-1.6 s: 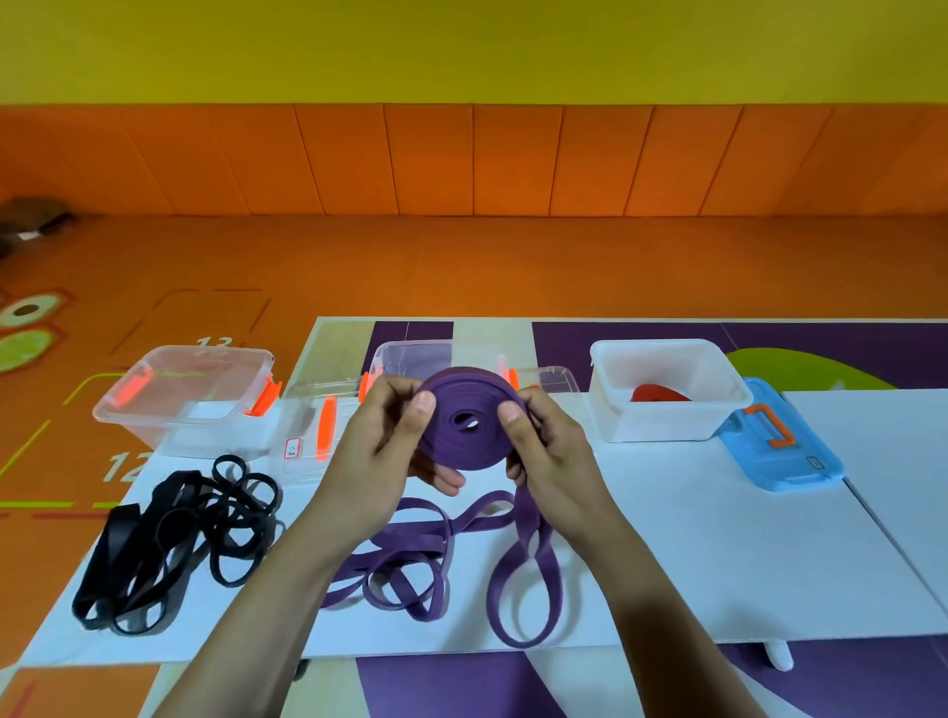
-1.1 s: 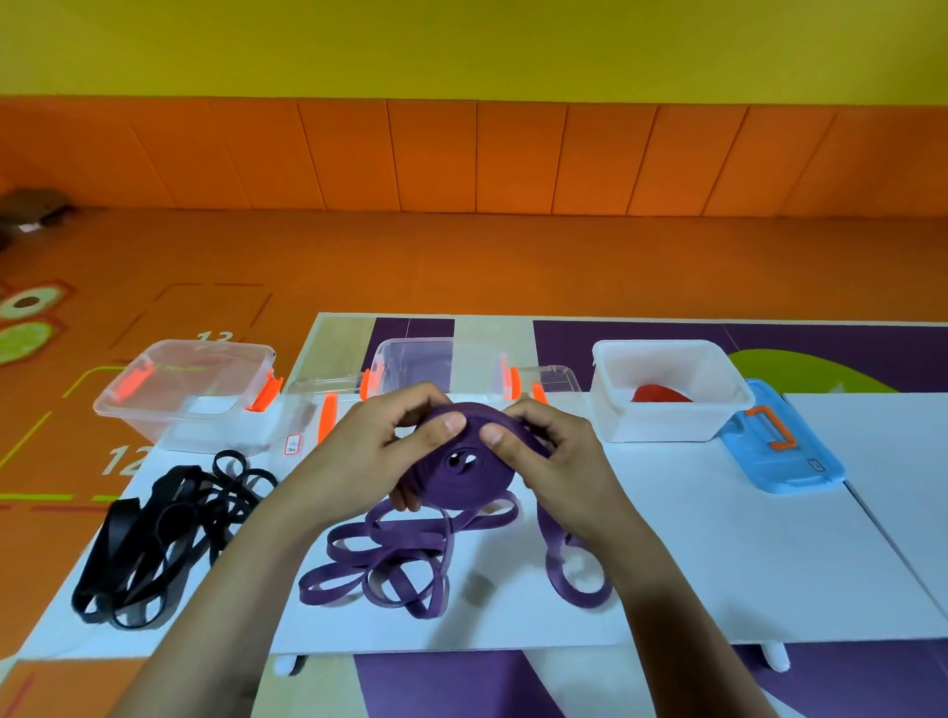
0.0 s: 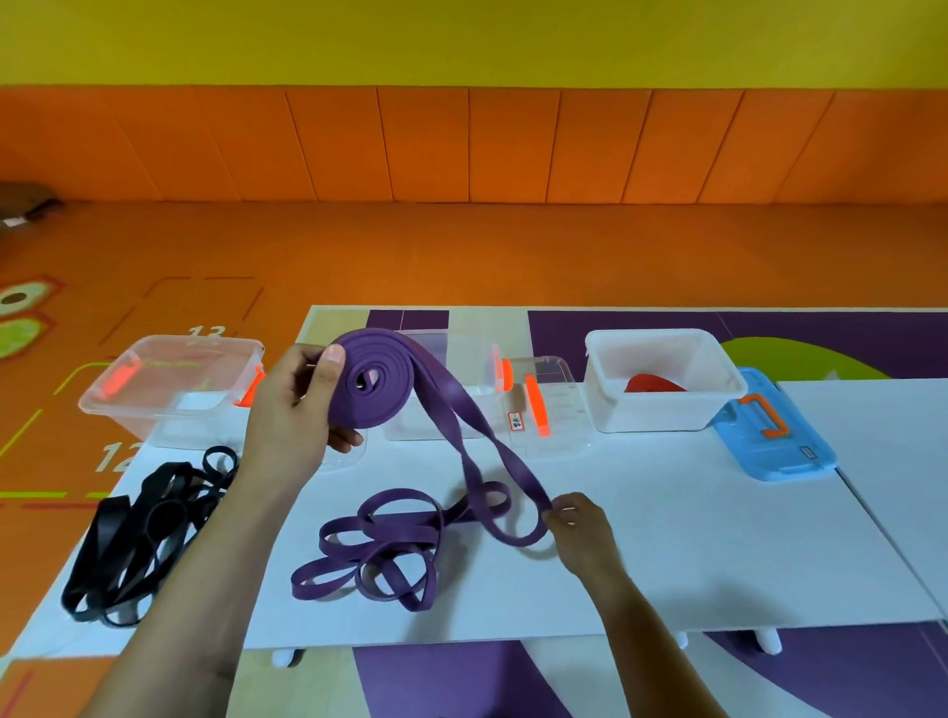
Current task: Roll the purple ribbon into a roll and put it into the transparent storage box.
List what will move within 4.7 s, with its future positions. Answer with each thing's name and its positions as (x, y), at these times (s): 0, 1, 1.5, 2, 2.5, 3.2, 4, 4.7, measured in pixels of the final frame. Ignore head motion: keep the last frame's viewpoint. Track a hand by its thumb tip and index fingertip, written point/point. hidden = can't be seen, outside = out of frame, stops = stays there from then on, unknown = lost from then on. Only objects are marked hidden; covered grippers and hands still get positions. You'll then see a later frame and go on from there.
purple ribbon: (370, 379) (353, 392) (427, 427) (437, 428) (463, 439) (441, 451) (463, 449) (445, 445)
left hand: (333, 348)/(345, 364) (313, 364)/(322, 382) (411, 398)/(414, 402) (415, 402)/(421, 404) (427, 414)/(437, 426) (435, 419)/(442, 419) (447, 399)/(443, 403) (429, 396)/(423, 400)
right hand: (549, 518)/(550, 513) (564, 520)/(564, 512) (507, 470)/(514, 445) (465, 411)/(451, 410) (486, 430)/(483, 430) (484, 421)/(480, 418) (492, 421)/(482, 402) (488, 427)/(480, 412)

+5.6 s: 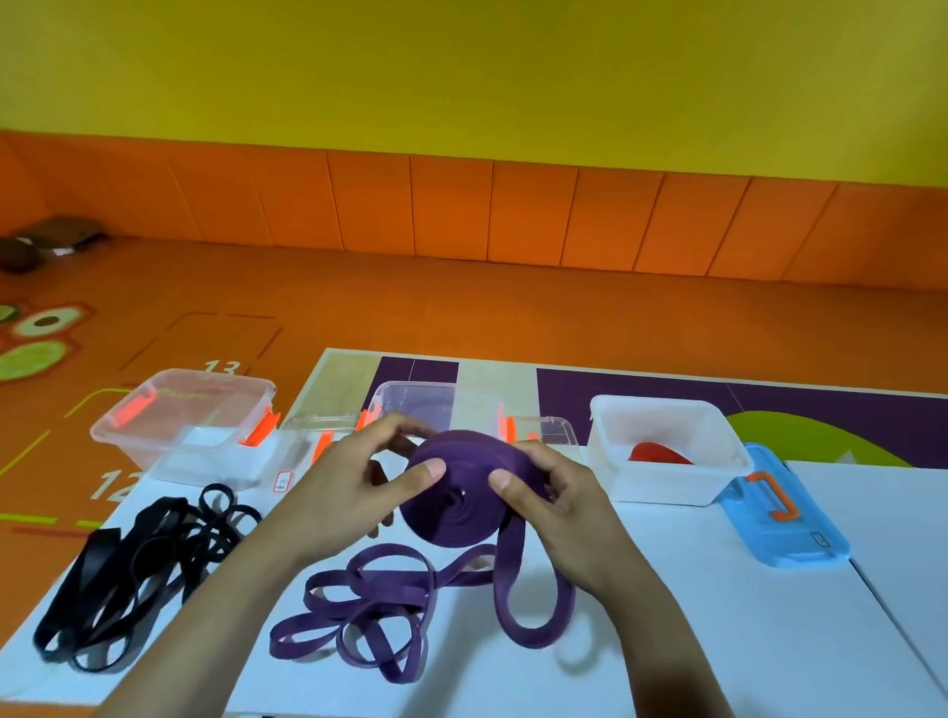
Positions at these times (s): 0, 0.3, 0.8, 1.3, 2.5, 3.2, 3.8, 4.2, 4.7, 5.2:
purple ribbon: (458, 490) (464, 496) (417, 446) (398, 441) (421, 440) (450, 538) (487, 539) (459, 522) (425, 439) (439, 440)
left hand: (441, 465)/(439, 444) (451, 469)/(452, 460) (388, 426)/(389, 421) (367, 424)/(368, 419) (391, 443)/(408, 442) (437, 465)/(448, 470) (455, 482)/(468, 487) (426, 507)/(434, 498) (404, 426)/(401, 419) (428, 424)/(427, 434)
right hand: (493, 471)/(483, 462) (495, 480)/(496, 464) (512, 482)/(498, 461) (534, 474)/(550, 476) (489, 472)/(480, 463) (494, 507)/(501, 500) (510, 488)/(508, 482) (484, 474)/(480, 471) (444, 417)/(452, 414) (459, 428)/(466, 426)

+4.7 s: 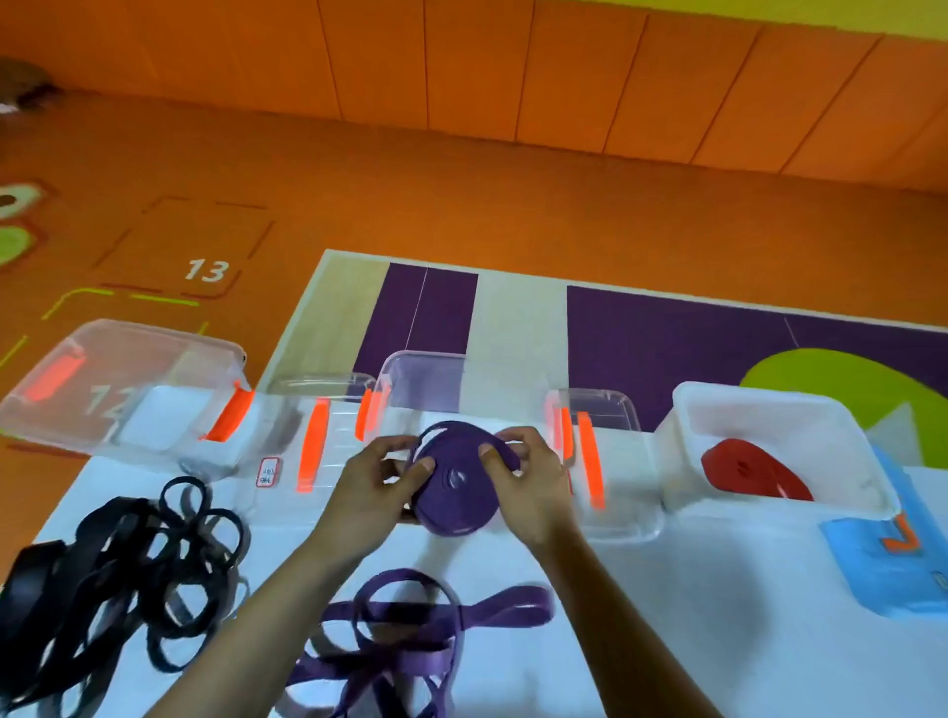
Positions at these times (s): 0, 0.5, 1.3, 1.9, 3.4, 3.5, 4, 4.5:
purple ribbon: (456, 478) (468, 434) (465, 442) (465, 465) stops
purple ribbon: (407, 640) (407, 640) (407, 640) (407, 640) outside outside (403, 673) (423, 619)
left hand: (426, 465)/(421, 448) (454, 417)/(453, 427) (457, 428)/(454, 433) (437, 507)/(443, 489) outside/(396, 609) outside/(452, 622) (392, 684)/(398, 689) (220, 574)/(259, 606)
right hand: (486, 449)/(497, 442) (495, 421)/(504, 415) (479, 429)/(512, 407) (488, 504)/(493, 466) (428, 694)/(472, 673) (381, 717)/(429, 688) (494, 569)/(476, 565) outside

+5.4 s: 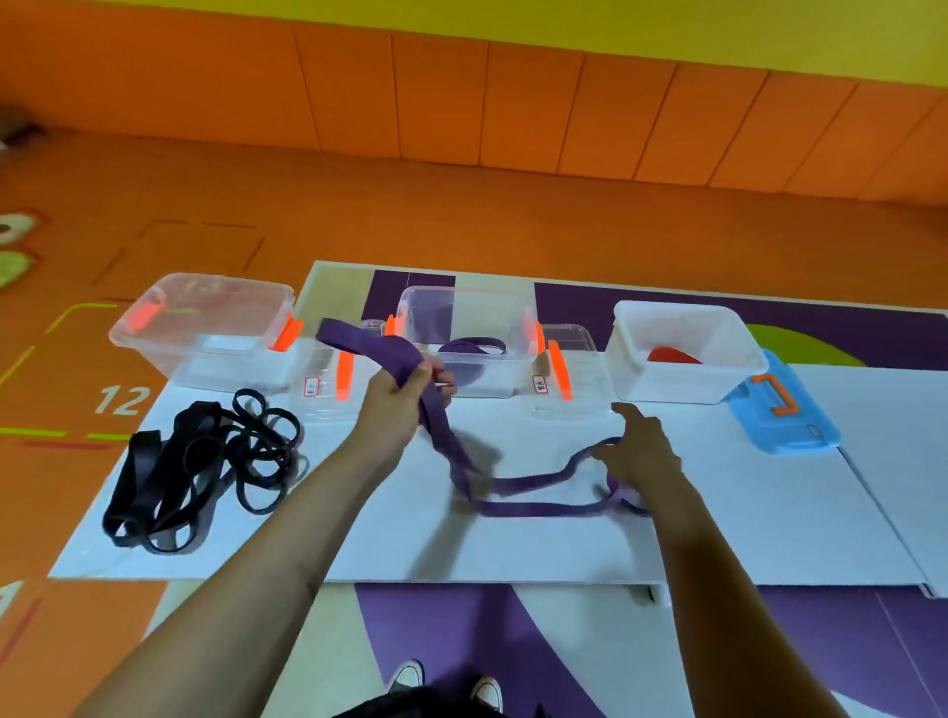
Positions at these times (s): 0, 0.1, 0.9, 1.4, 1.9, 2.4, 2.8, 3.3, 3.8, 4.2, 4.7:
purple ribbon: (471, 474) (463, 495) (468, 460) (482, 441) (457, 445) (449, 445) (461, 401) (503, 406) (472, 475) (461, 471) (419, 403)
left hand: (423, 368)/(439, 372) (443, 392)/(460, 398) (408, 393)/(407, 397) (417, 388)/(428, 394) (437, 382)/(410, 346) (417, 359)/(419, 352) (361, 298)/(364, 292) (312, 306)/(312, 304) (362, 367)/(366, 356) (401, 392)/(409, 377) (400, 386)/(408, 369)
right hand: (591, 448)/(614, 407) (548, 406)/(555, 391) (480, 370)/(465, 365) (487, 362)/(472, 344) (452, 391)/(428, 380) (453, 386)/(421, 383) (477, 449)/(476, 434) (688, 480)/(680, 456) (598, 474)/(606, 432) (443, 382)/(414, 394) (437, 397)/(422, 426)

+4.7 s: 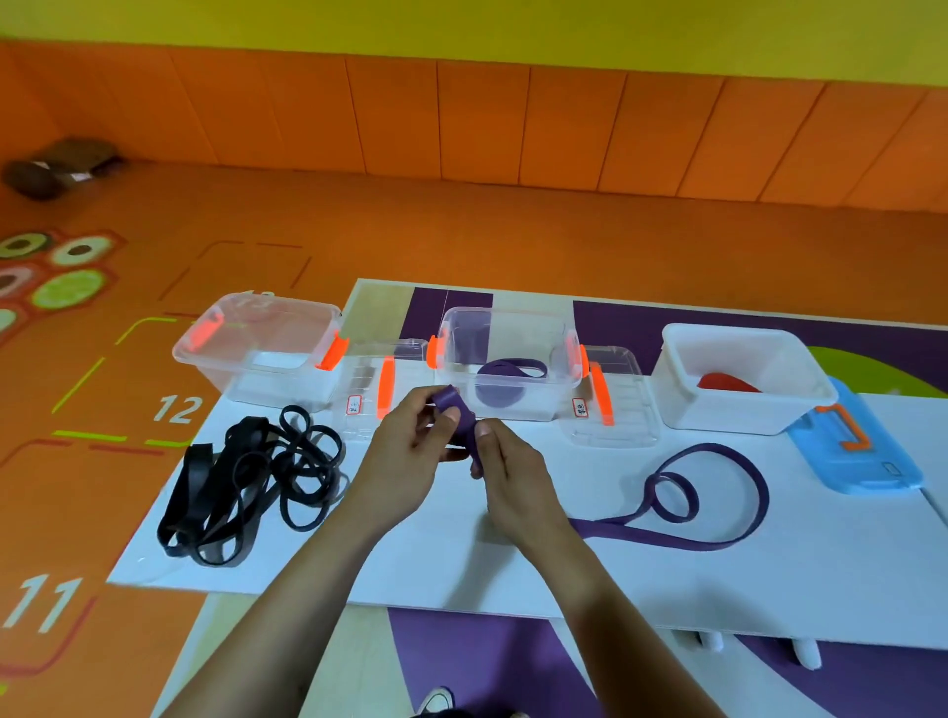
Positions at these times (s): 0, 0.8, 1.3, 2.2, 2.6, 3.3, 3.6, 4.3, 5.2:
purple ribbon: (465, 429) (479, 424) (488, 448) (458, 464) (484, 428) (490, 426) (492, 421) (499, 416) (510, 405)
left hand: (448, 413)/(457, 396) (454, 427)/(469, 392) (478, 435)/(480, 449) (477, 473)/(484, 472) (486, 420)/(494, 414) (486, 426)/(489, 414) (490, 414)/(493, 410) (481, 419)/(484, 400) (490, 408)/(493, 390)
right hand: (485, 426)/(469, 454) (478, 408)/(473, 442) (482, 451)/(473, 439) (465, 480)/(443, 423) (460, 455)/(470, 406) (470, 449)/(480, 372) (472, 438)/(483, 392) (512, 426)/(504, 412) (517, 425)/(519, 403)

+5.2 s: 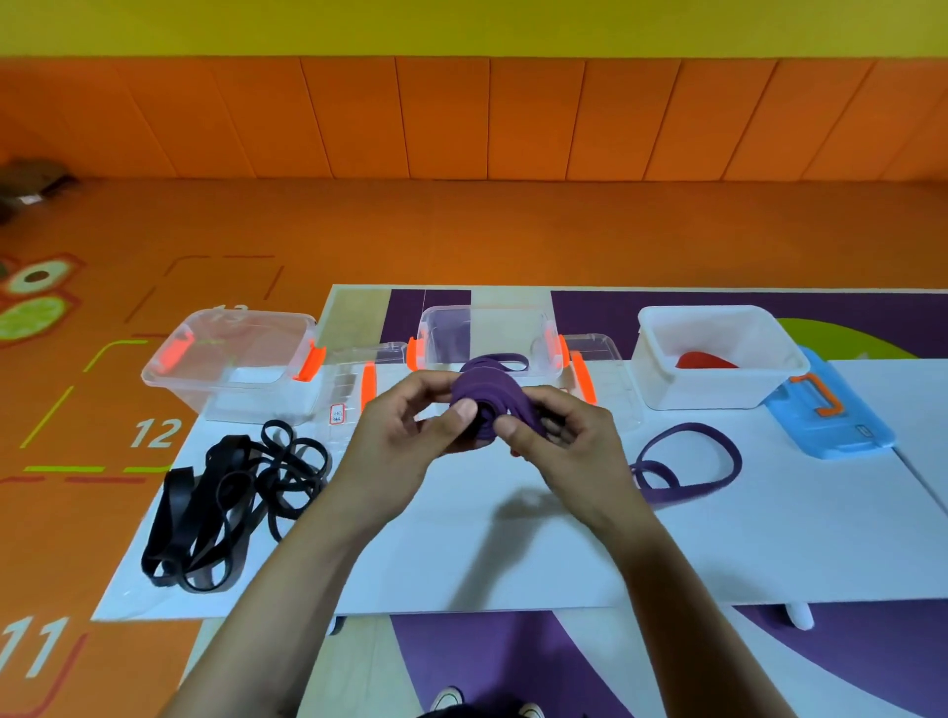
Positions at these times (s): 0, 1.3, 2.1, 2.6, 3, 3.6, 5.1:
purple ribbon: (489, 403) (489, 438) (490, 422) (484, 419) (492, 426) (486, 431) (485, 453)
left hand: (468, 408)/(471, 389) (483, 448)/(489, 421) (476, 438)/(473, 410) (467, 424)/(467, 407) (477, 435)/(472, 421) (468, 430)/(466, 418) (473, 443)/(477, 432)
right hand: (497, 423)/(497, 400) (496, 449)/(490, 423) (511, 431)/(506, 412) (506, 444)/(505, 428) (514, 439)/(511, 430) (514, 451)/(511, 435) (498, 448)/(500, 433)

